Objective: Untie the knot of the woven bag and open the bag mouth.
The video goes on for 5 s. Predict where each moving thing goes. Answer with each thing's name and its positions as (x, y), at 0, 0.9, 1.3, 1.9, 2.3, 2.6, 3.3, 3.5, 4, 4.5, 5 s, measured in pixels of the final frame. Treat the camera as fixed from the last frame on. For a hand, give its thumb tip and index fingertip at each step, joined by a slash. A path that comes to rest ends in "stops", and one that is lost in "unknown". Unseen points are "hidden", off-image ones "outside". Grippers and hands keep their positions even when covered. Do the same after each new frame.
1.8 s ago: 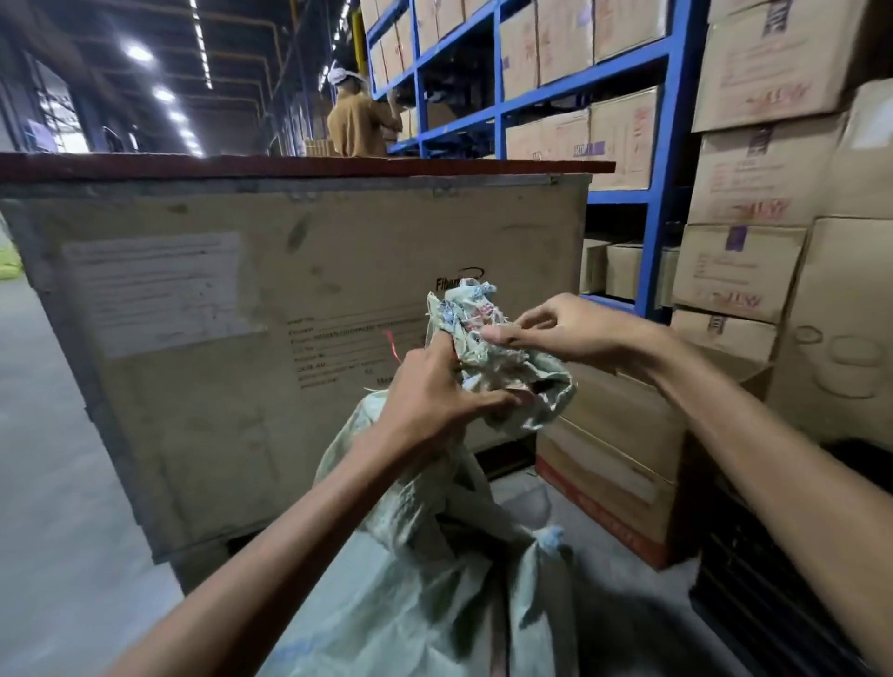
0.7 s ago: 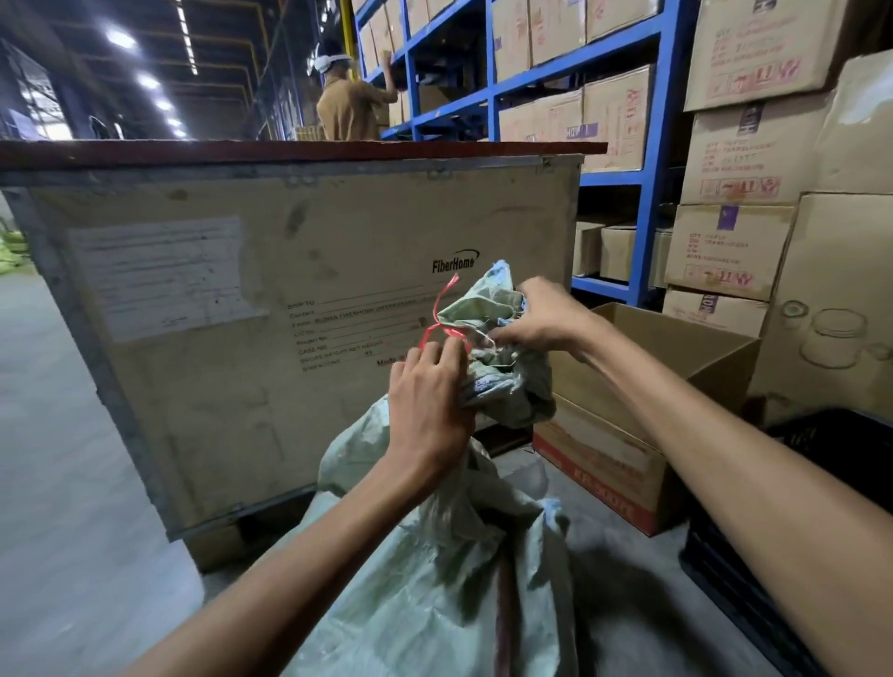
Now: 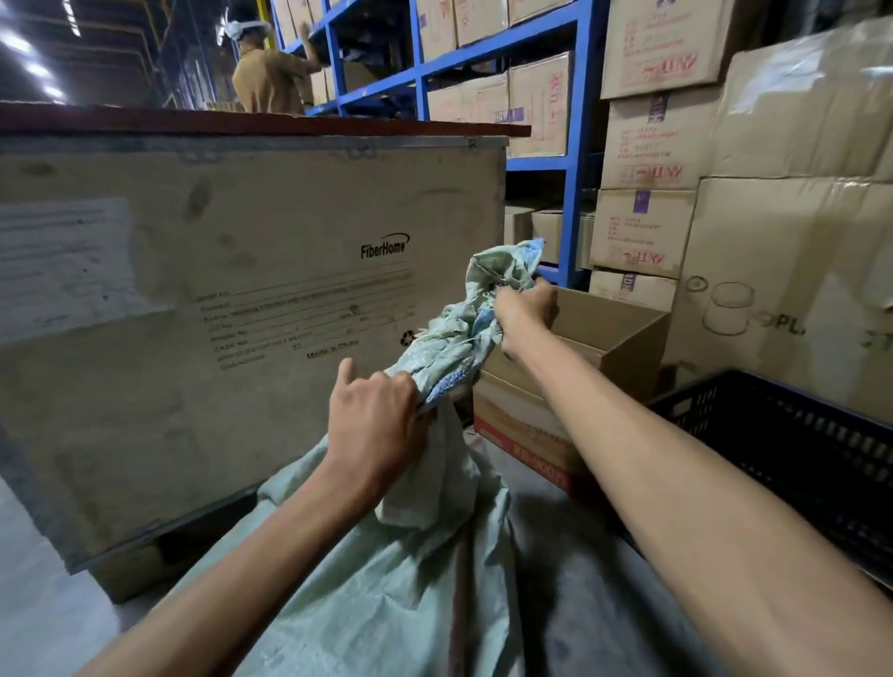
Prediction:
pale green striped woven bag: (405, 530) (394, 523) (389, 536) (389, 553) (379, 562) (379, 545) (369, 524) (380, 506) (381, 499) (390, 483) (410, 548)
left hand: (428, 400)/(397, 410) (429, 385)/(403, 392) (403, 397)/(400, 389) (399, 417)/(404, 390) (401, 395)/(369, 396) (418, 405)/(412, 396) (378, 407)/(383, 393) (396, 395)/(389, 389) (405, 366)/(377, 362) (427, 373)/(407, 375) (487, 400)/(472, 402)
right hand: (504, 297)/(515, 280) (429, 290)/(440, 309) (437, 362)/(439, 354) (461, 370)/(469, 368) (408, 401)/(427, 357) (490, 347)/(475, 319) (412, 288)/(421, 319) (405, 301)/(426, 317) (437, 285)/(469, 281) (407, 294)/(425, 258) (515, 328)/(533, 339)

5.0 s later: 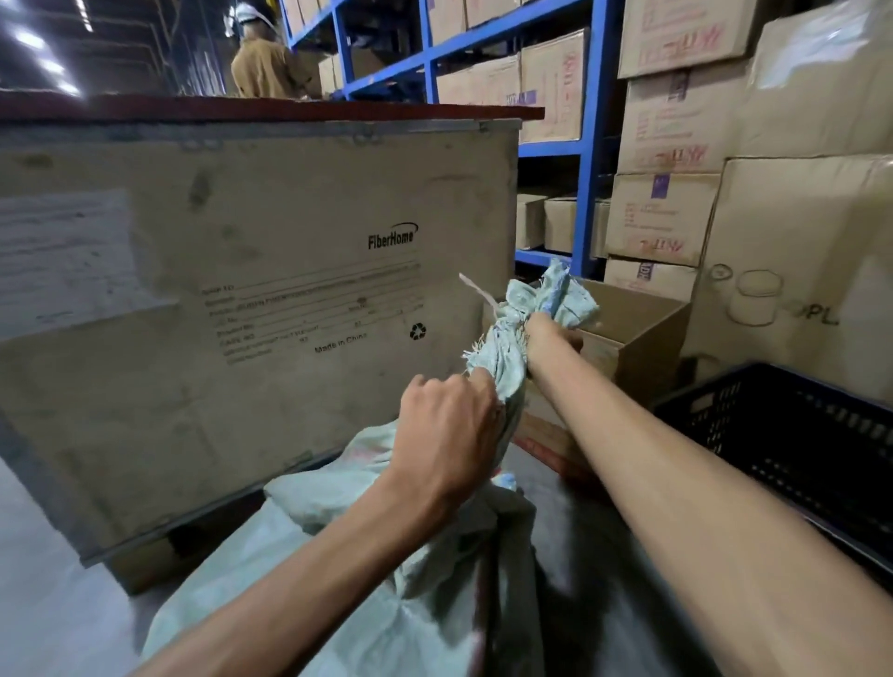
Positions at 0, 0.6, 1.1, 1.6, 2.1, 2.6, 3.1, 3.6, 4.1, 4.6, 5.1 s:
pale green striped woven bag: (419, 551) (375, 453) (366, 428) (382, 419) (362, 445) (379, 470) (373, 485) (394, 583) (415, 555) (390, 510) (380, 398)
left hand: (500, 400)/(484, 401) (355, 286)/(345, 323) (257, 233)/(247, 255) (340, 211)/(344, 252) (175, 244)/(231, 259) (315, 246)/(277, 240) (206, 331)/(210, 331) (355, 462)/(333, 490) (250, 409)/(264, 401) (376, 288)/(393, 342) (227, 340)/(253, 323)
right hand: (528, 320)/(547, 332) (406, 284)/(426, 268) (467, 239)/(476, 224) (410, 201)/(402, 215) (497, 259)/(489, 263) (387, 253)/(465, 241) (540, 314)/(534, 312) (460, 335)/(448, 357) (531, 394)/(522, 391) (446, 247)/(427, 254) (504, 316)/(512, 319)

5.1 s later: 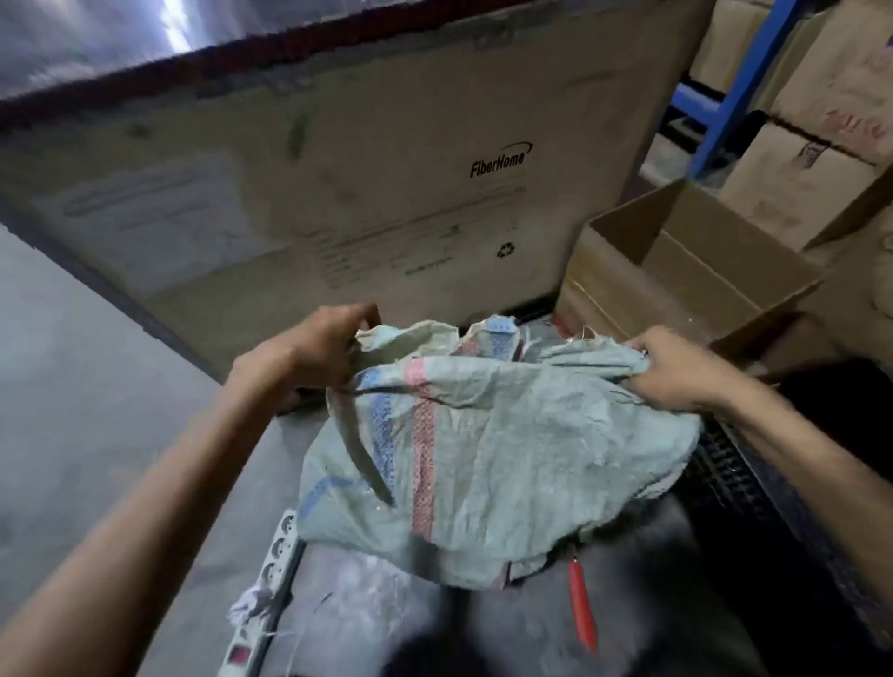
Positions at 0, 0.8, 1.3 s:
pale green striped woven bag: (481, 454) hidden (167, 333)

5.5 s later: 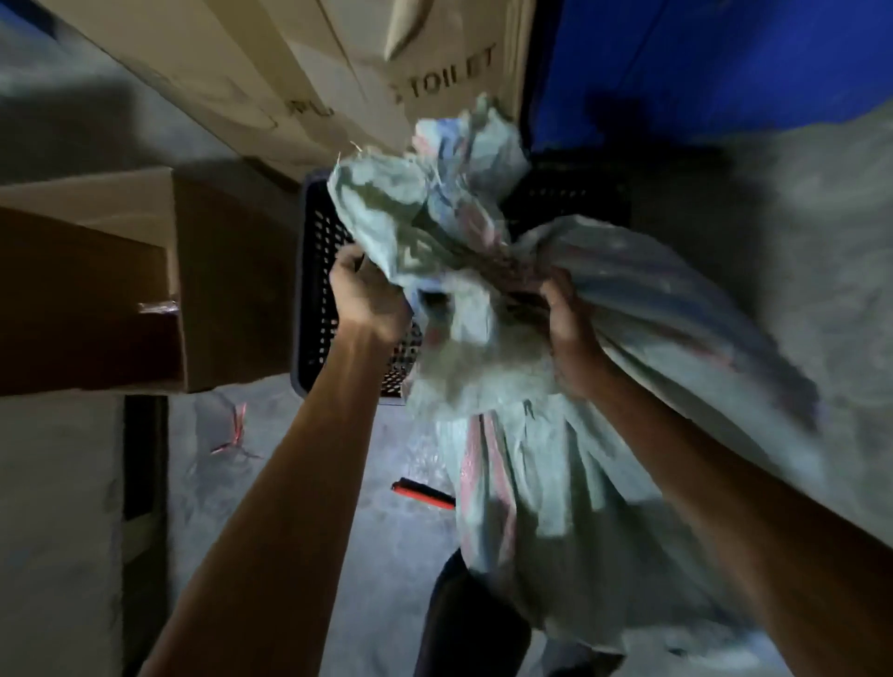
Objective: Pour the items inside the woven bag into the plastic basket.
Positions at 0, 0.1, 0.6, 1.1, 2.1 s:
pale green striped woven bag: (593, 405) (585, 406) (601, 427) (603, 432) (712, 586)
left hand: (372, 250)/(391, 237) (395, 289)/(422, 275) (430, 326)/(419, 336) (494, 365)/(489, 355) outside
right hand: (532, 288)/(530, 274) (503, 329)/(509, 292) (533, 338)/(545, 326) (528, 359)/(529, 335) outside

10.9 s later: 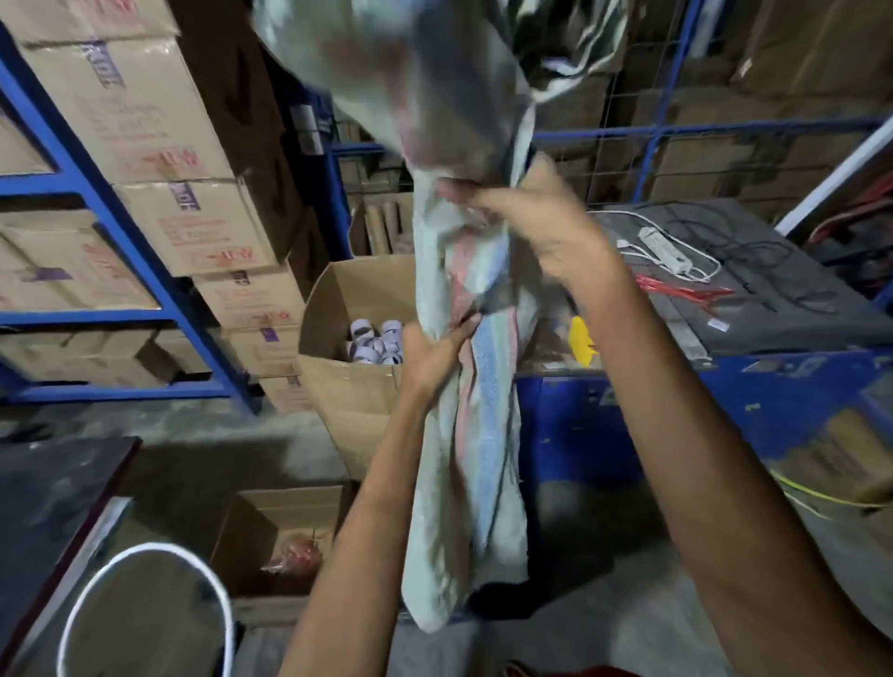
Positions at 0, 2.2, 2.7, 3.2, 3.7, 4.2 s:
pale green striped woven bag: (467, 286) hidden hidden (391, 459) (228, 447) (286, 527)

